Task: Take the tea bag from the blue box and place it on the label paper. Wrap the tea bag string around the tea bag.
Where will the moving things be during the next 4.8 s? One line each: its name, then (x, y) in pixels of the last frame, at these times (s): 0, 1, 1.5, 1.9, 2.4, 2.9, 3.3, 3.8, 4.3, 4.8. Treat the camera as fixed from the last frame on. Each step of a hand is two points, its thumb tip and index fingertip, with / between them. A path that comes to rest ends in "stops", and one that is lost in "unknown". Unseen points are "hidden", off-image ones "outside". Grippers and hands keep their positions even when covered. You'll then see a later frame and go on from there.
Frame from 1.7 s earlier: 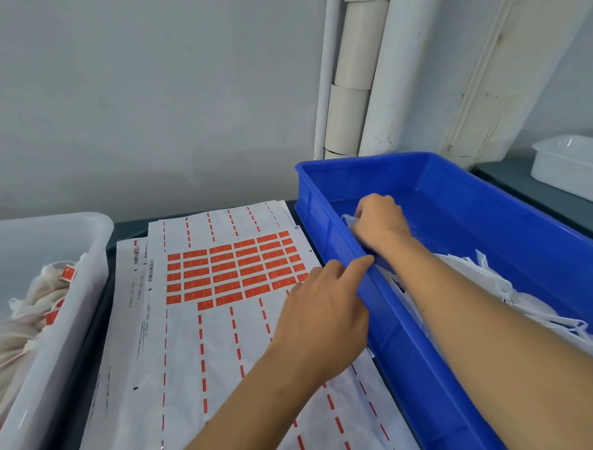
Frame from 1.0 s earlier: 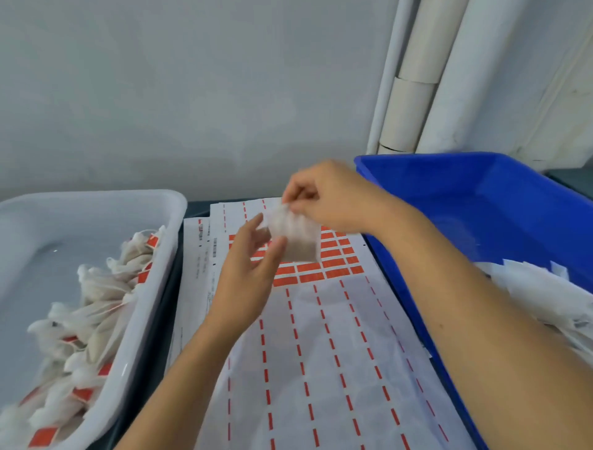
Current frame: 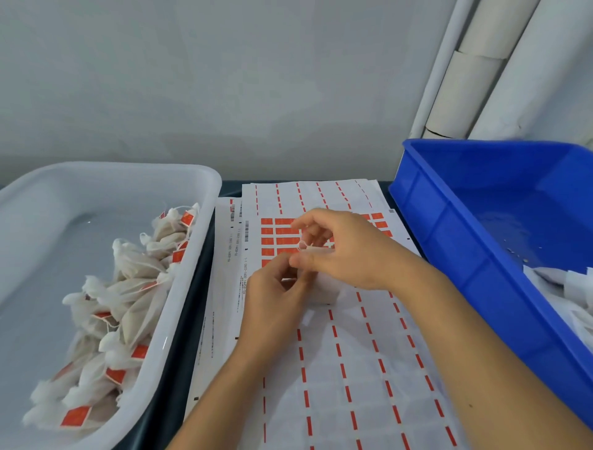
white tea bag with string: (321, 282) (321, 283) (321, 284) (315, 278) (325, 295) (322, 296) (317, 290) (309, 277) (311, 278) (302, 273)
left hand: (309, 263)/(318, 262) (319, 258)/(318, 266) (337, 271)/(336, 277) (322, 262)/(328, 270) (336, 271)/(339, 282) (323, 266)/(345, 269) (320, 268)/(337, 286) (307, 256)/(329, 267) (314, 258)/(328, 277) (300, 248)/(322, 247)
right hand: (291, 254)/(289, 234) (308, 211)/(301, 219) (349, 179)/(341, 188) (360, 205)/(364, 193) (317, 266)/(318, 259) (321, 269)/(315, 257) (331, 253)/(326, 252) (307, 246)/(306, 239) (335, 229)/(332, 235) (318, 267)/(317, 263)

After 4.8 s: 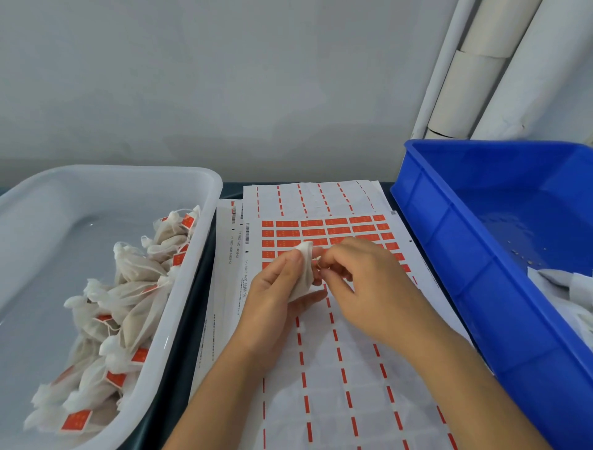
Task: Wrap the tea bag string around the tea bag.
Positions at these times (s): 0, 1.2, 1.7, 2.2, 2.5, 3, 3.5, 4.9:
white tea bag with string: (303, 276) (322, 288) (310, 281) stops
left hand: (301, 250)/(323, 249) (335, 279)/(342, 279) (324, 273)/(328, 274) (319, 269)/(321, 273) (320, 267)/(324, 274) (318, 272)/(323, 273) (320, 267)/(333, 277) (319, 265)/(333, 279)
right hand: (319, 269)/(318, 265) (333, 270)/(332, 270) (325, 279)/(325, 275) (329, 280)/(324, 270) (331, 278)/(321, 265) (324, 279)/(316, 258) (329, 273)/(323, 259) (327, 281)/(328, 264)

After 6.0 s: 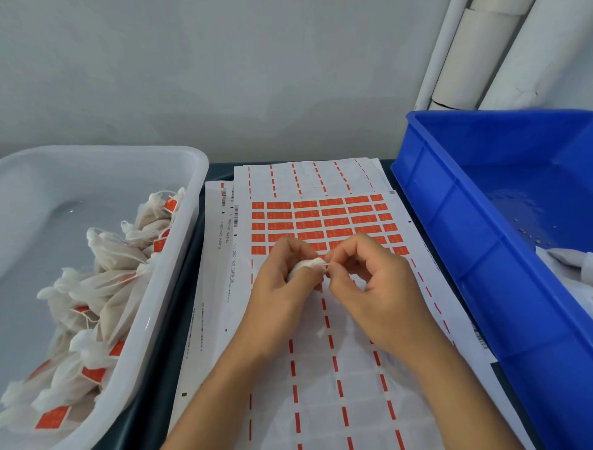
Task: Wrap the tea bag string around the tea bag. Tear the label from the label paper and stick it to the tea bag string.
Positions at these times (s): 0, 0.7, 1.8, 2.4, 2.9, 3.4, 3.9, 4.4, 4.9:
white tea bag with string: (305, 272) (310, 277) (328, 280) (308, 293) (257, 266) (262, 270) (265, 278) hidden hidden
red sticker label: hidden hidden (295, 261) (295, 261) (295, 261) (295, 261) (287, 257) (284, 255) (303, 243)
left hand: (322, 261)/(325, 263) (319, 267)/(333, 267) (340, 273)/(351, 275) (319, 256)/(329, 268) (244, 224)/(253, 231) (253, 232)/(257, 236) (260, 231)/(264, 238) stops
right hand: (324, 269)/(326, 267) (344, 260)/(345, 270) (374, 235)/(359, 229) (350, 248)/(345, 254) (276, 257)/(303, 240) (267, 260)/(300, 244) (265, 249)/(296, 240) (272, 245)/(292, 243) (279, 246)/(295, 245)

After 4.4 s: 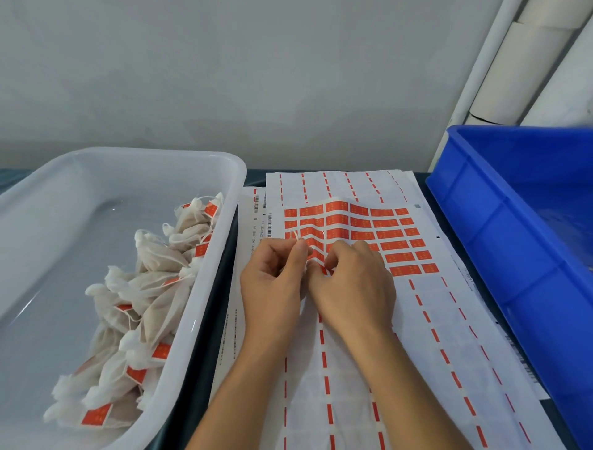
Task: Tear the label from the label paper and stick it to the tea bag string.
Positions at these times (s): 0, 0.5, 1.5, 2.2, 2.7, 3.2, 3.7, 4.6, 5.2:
white tea bag with string: hidden hidden hidden (345, 322) (342, 323) (338, 314) (340, 316) (339, 317) (335, 315)
red sticker label: (318, 265) (339, 255) (392, 230) (392, 234) (393, 241) (392, 240) (398, 257) (369, 283) (365, 278)
left hand: (300, 243)/(305, 250) (300, 242)/(305, 247) (310, 241)/(315, 243) (364, 274)/(372, 281) (361, 279)/(365, 287) (355, 278)/(359, 290) (360, 277)/(362, 289) (353, 275)/(368, 288) (354, 275)/(361, 290)
right hand: (307, 255)/(326, 254) (313, 257)/(329, 255) (403, 221)/(396, 227) (385, 270)/(387, 239) (387, 273)/(392, 246) (381, 273)/(390, 243) (404, 263)/(397, 240) (370, 278)/(368, 276) (385, 274)/(374, 259)

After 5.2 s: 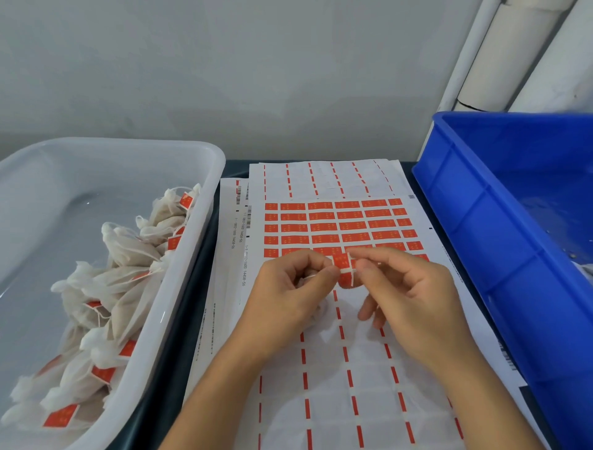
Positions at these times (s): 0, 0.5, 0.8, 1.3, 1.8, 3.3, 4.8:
white tea bag with string: (314, 308) (315, 305) (316, 306) (316, 305) (315, 289) (309, 293) (306, 283)
left hand: (334, 266)/(341, 282) (334, 266)/(335, 283) (333, 266)/(334, 281) (334, 266)/(337, 279) (346, 272)/(333, 273) (345, 273)/(343, 270) (336, 271)/(342, 279)
right hand: (363, 265)/(352, 250) (349, 274)/(337, 254) (349, 275)/(342, 277) (357, 274)/(345, 270) (352, 270)/(349, 276) (361, 268)/(356, 264) (346, 278)/(345, 261)

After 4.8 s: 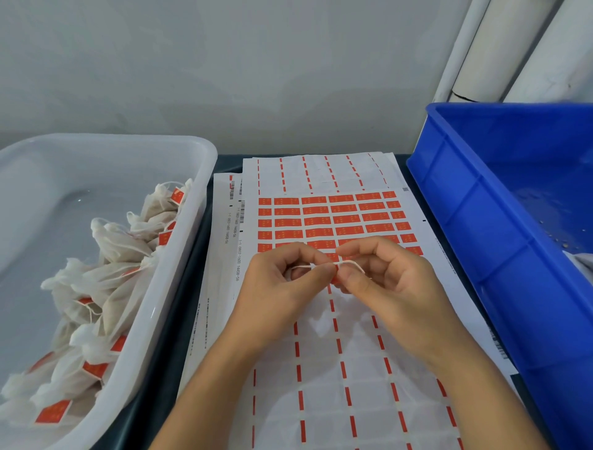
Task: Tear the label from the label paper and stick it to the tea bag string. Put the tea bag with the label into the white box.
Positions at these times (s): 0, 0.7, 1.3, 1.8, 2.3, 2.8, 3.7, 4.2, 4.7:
white tea bag with string: (298, 276) (296, 279) (301, 283) (299, 283) (298, 281) (299, 283) (328, 291) (304, 258) (155, 166)
red sticker label: (336, 271) (338, 276) (344, 277) (344, 279) (342, 283) (342, 276) (349, 256) (315, 235) hidden
left hand: (329, 265)/(335, 272) (334, 265)/(338, 273) (339, 266)/(341, 274) (337, 268)/(341, 276) (336, 271)/(338, 276) (338, 274)/(339, 283) (349, 286)/(339, 275) (307, 253)/(310, 254) (130, 161)/(138, 171)
right hand: (338, 270)/(337, 254) (341, 268)/(339, 264) (345, 269)/(345, 276) (342, 270)/(341, 278) (344, 273)/(345, 280) (345, 267)/(344, 273) (355, 255)/(355, 254) (309, 270)/(308, 257) (161, 217)/(137, 177)

